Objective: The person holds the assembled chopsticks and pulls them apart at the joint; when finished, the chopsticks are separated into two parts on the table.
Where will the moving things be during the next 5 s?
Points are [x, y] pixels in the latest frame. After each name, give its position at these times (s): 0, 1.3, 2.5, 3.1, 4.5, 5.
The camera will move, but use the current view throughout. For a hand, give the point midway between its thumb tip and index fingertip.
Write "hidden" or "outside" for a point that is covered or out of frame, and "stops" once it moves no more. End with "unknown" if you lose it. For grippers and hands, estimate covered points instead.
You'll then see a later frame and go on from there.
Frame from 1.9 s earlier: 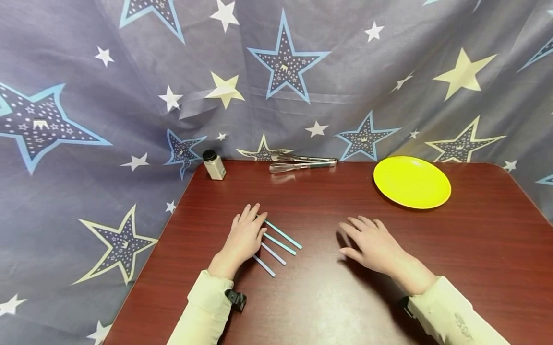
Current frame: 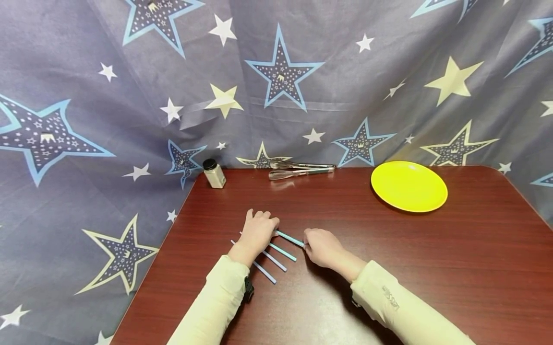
turquoise chopstick tip half: [272, 230] [294, 235] [318, 251] [324, 253] [323, 225] [327, 224]
turquoise chopstick handle half: [298, 242] [327, 238] [344, 251] [351, 252] [363, 256] [363, 268]
left hand: [272, 231] [290, 236] [322, 253] [329, 253] [315, 226] [319, 224]
right hand: [301, 245] [328, 237] [331, 253] [336, 254] [355, 258] [354, 268]

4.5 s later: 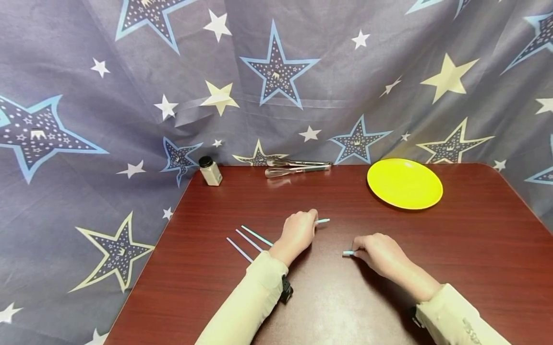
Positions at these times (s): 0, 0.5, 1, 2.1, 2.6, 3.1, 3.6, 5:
turquoise chopstick handle half: [358, 253] [357, 264] [355, 265] [349, 268] [351, 267] stops
turquoise chopstick handle half: [270, 243] [270, 243] [270, 243] [270, 243] [270, 243] [270, 243] [277, 249] [285, 246]
left hand: [310, 223] [315, 222] [315, 220] [308, 228] [279, 229] [258, 232] [254, 233] [262, 231]
right hand: [350, 255] [349, 265] [346, 265] [343, 263] [332, 258] [306, 259] [287, 259] [293, 247]

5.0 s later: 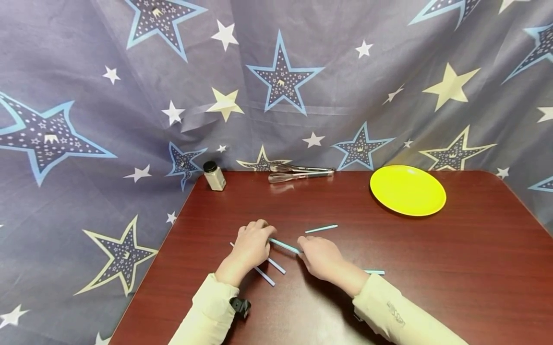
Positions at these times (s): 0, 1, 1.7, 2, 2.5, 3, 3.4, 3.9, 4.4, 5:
turquoise chopstick tip half: [270, 239] [304, 246] [320, 255] [325, 259] [331, 262] [332, 262] [331, 260] [330, 259] [330, 260] [317, 246]
turquoise chopstick handle half: [293, 249] [332, 250] [342, 256] [346, 260] [350, 263] [349, 263] [349, 261] [349, 261] [351, 261] [359, 254]
left hand: [266, 236] [296, 249] [316, 259] [323, 263] [329, 265] [327, 264] [329, 262] [328, 264] [328, 260] [310, 245]
right hand: [297, 252] [337, 251] [329, 258] [331, 262] [334, 264] [334, 264] [334, 263] [334, 264] [339, 263] [350, 257]

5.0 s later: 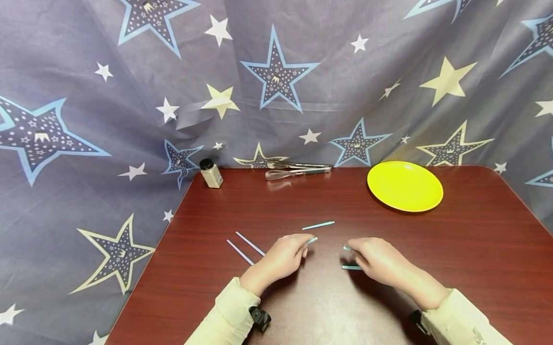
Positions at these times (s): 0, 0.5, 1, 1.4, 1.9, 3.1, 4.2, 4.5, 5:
turquoise chopstick tip half: [307, 243] [307, 234] [311, 226] [316, 227] stops
turquoise chopstick handle half: [354, 250] [358, 251] [359, 246] [357, 250] [356, 258] [361, 260] [361, 264] stops
left hand: [306, 241] [302, 235] [300, 229] [304, 229] [308, 230] [307, 225] [304, 228] [290, 234] [263, 240]
right hand: [346, 253] [350, 253] [353, 249] [354, 252] [352, 259] [354, 260] [355, 262] [350, 260] [337, 262]

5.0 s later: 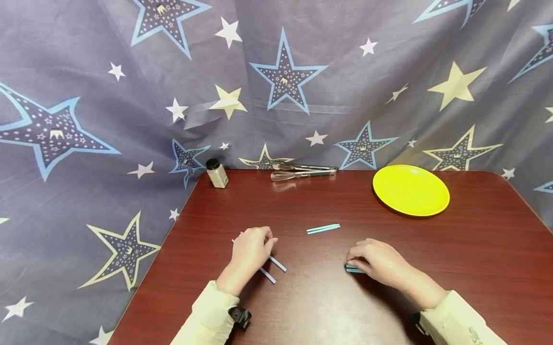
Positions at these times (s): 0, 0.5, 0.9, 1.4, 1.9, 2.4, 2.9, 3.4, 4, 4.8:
lavender chopstick tip half: [254, 242] [254, 242] [254, 242] [254, 242] [255, 242] [257, 241] [257, 243] [273, 245] [298, 253] [311, 257]
lavender chopstick handle half: [276, 263] [276, 263] [276, 263] [274, 260] [275, 260] [278, 255] [279, 256] [299, 253] [325, 254] [336, 258]
left hand: [268, 240] [253, 238] [247, 240] [246, 240] [246, 240] [248, 242] [254, 245] [272, 248] [298, 253] [314, 258]
right hand: [342, 264] [326, 274] [305, 281] [287, 270] [278, 270] [280, 264] [283, 261] [301, 254] [312, 256] [317, 259]

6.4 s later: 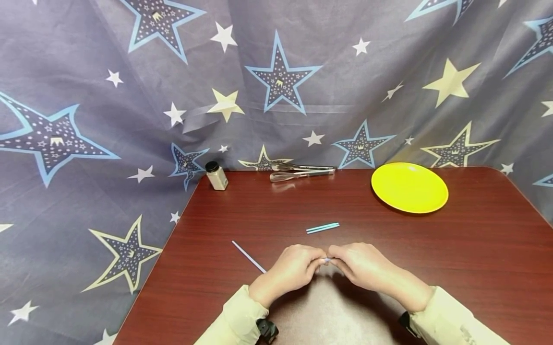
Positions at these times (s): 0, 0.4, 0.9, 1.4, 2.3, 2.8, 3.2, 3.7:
lavender chopstick tip half: [315, 260] [315, 259] [315, 259] [313, 259] [312, 260] [312, 260] [309, 254] [307, 242]
lavender chopstick handle half: [340, 260] [339, 259] [339, 260] [337, 259] [335, 259] [336, 259] [345, 251] [358, 245]
left hand: [319, 262] [320, 259] [320, 261] [318, 262] [315, 262] [315, 261] [308, 254] [304, 244]
right hand: [326, 262] [327, 259] [326, 261] [326, 261] [323, 261] [324, 261] [334, 253] [347, 247]

